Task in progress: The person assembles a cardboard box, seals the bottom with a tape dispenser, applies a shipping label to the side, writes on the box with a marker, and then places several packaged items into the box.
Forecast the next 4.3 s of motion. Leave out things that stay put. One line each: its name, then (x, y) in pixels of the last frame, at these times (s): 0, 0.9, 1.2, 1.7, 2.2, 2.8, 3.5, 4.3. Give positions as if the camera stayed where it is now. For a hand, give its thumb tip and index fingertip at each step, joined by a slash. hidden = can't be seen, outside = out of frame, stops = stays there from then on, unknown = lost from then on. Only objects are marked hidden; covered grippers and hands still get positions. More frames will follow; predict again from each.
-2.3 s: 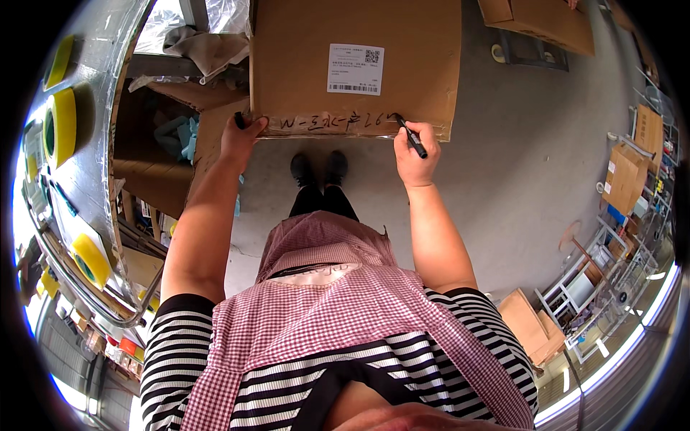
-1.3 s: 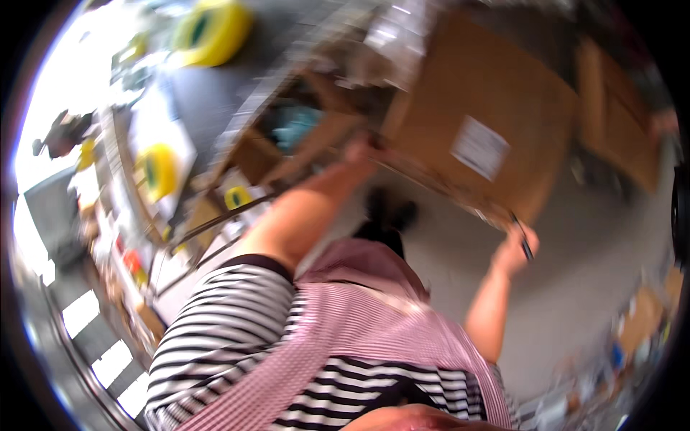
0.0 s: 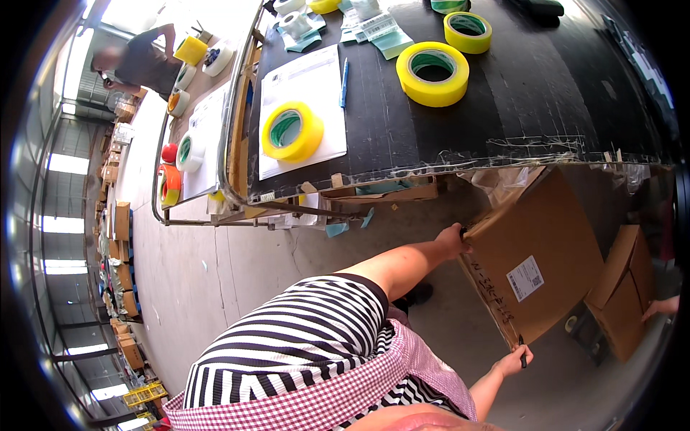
black marker: (523, 353) (502, 365) (492, 362) (514, 362) (519, 371) (538, 346) (529, 327) (522, 325)
black marker cap: (463, 232) (449, 222) (452, 218) (417, 227) (443, 232) (384, 158) (313, 84) (312, 82)
left hand: (470, 252)/(459, 236) (459, 241)/(447, 228) (462, 235)/(451, 220) (422, 237)/(418, 221) (448, 249)/(439, 235) (408, 177)/(392, 163) (320, 89)/(309, 91) (319, 86)/(306, 89)
right hand: (525, 346)/(524, 346) (504, 354)/(503, 356) (493, 352)/(493, 354) (513, 353)/(513, 355) (518, 362)/(520, 362) (534, 337)/(536, 337) (522, 317)/(527, 317) (515, 313)/(519, 313)

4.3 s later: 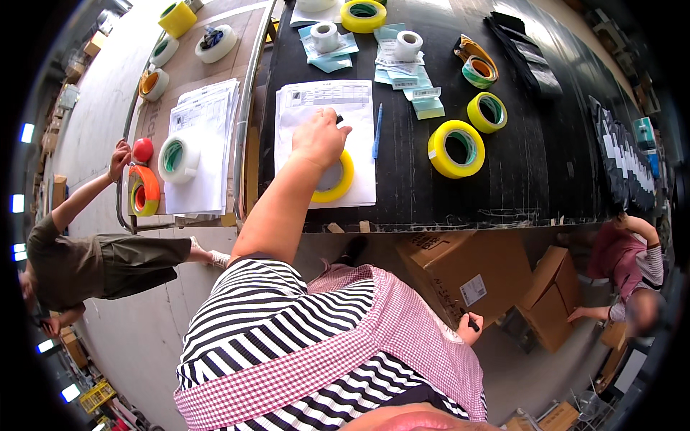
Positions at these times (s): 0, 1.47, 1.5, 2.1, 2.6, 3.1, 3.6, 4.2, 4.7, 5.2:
black marker: (472, 323) (462, 337) (462, 336) (460, 337) (463, 334) (456, 343) (462, 358) (458, 342) (292, 229) (326, 187)
black marker cap: (339, 119) (400, 236) (399, 236) (399, 234) (399, 235) (397, 233) (433, 321) (437, 326) hidden hidden
left hand: (348, 127)/(330, 122) (402, 248)/(398, 241) (401, 248)/(397, 242) (406, 245)/(399, 240) (406, 246)/(398, 241) (404, 242)/(396, 238) (429, 326)/(435, 322) (431, 332)/(438, 324) (275, 218)/(268, 208) (307, 174)/(296, 141)
right hand: (466, 315)/(469, 315) (462, 330)/(462, 330) (461, 329)/(461, 329) (458, 330)/(460, 330) (463, 328)/(463, 330) (452, 336)/(452, 337) (454, 352)/(456, 349) (454, 334)/(451, 333) (446, 309)/(442, 301) (440, 314)/(439, 307)

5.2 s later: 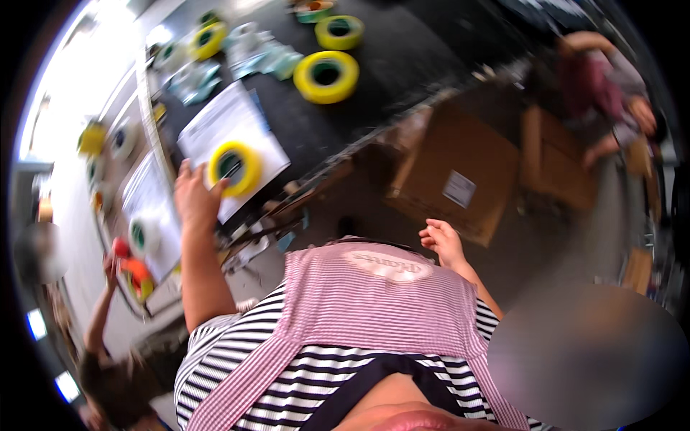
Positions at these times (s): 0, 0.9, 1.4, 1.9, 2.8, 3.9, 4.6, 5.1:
large cardboard box with shipping label and handwriting: (455, 172) (462, 170) (553, 227) (613, 265) (618, 189) (611, 151) (617, 123) (621, 98)
left hand: (223, 180)/(201, 163) (411, 134)/(401, 134) (530, 188)/(527, 169) (603, 233)/(599, 218) (612, 176)/(617, 165) (571, 96)/(563, 102) (582, 99)/(576, 99) (538, 19)/(532, 16)
right hand: (430, 227)/(427, 223) (495, 188)/(495, 194) (544, 265)/(538, 267) (592, 326)/(588, 332) (572, 236)/(567, 234) (575, 174)/(574, 182) (616, 166)/(617, 166) (581, 68)/(578, 61)

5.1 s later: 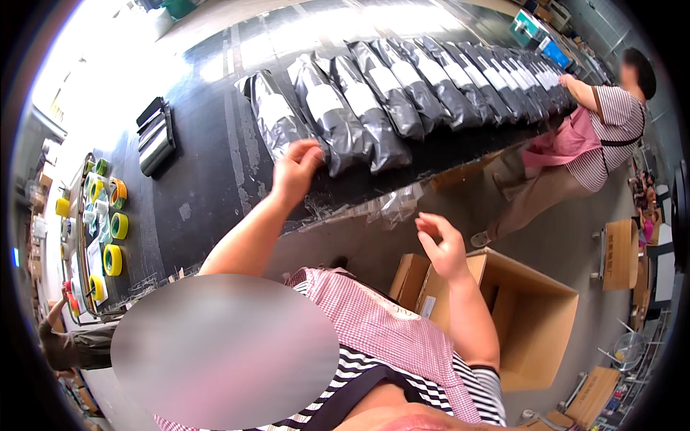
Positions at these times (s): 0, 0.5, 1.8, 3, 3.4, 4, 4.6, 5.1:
bunch of dark gray mailer packages: (334, 110) (334, 110) (334, 110) (339, 116) (342, 122) (337, 119) (340, 125) (441, 123)
left hand: (320, 153)/(319, 148) (281, 89)/(255, 78) (292, 125)/(272, 98) (340, 118)/(336, 95) (330, 130)/(324, 104) (300, 131)/(303, 129) (289, 132)/(305, 135) (358, 159)/(383, 138)
right hand: (422, 235)/(423, 217) (306, 95)/(300, 79) (381, 95)/(381, 76) (381, 125)/(397, 98) (379, 125)/(394, 109) (390, 100)/(381, 109) (360, 123)/(361, 106) (425, 225)/(474, 171)

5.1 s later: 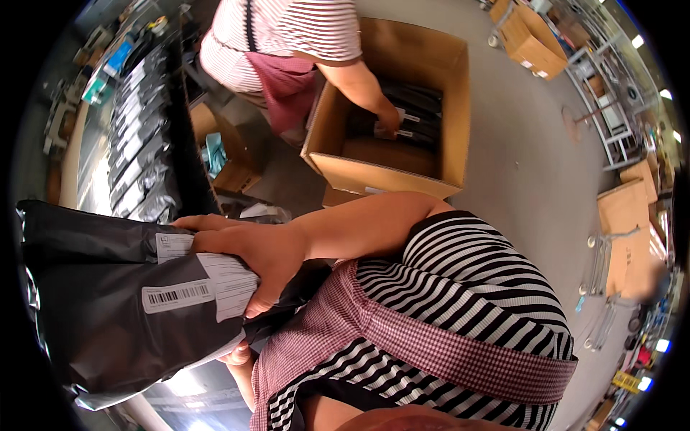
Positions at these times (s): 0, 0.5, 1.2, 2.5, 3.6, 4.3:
bunch of dark gray mailer packages: (162, 291) (372, 89) (409, 126) (393, 173) (386, 167) (392, 177)
left hand: (224, 343)/(199, 313) (402, 134)/(389, 120) (447, 143)/(435, 137) (400, 168)/(392, 156) (388, 197)/(377, 184) (382, 207)/(373, 197)
right hand: (258, 316)/(190, 264) (435, 96)/(394, 51) (453, 119)/(425, 104) (393, 158)/(389, 140) (386, 141)/(382, 126) (412, 160)/(413, 162)

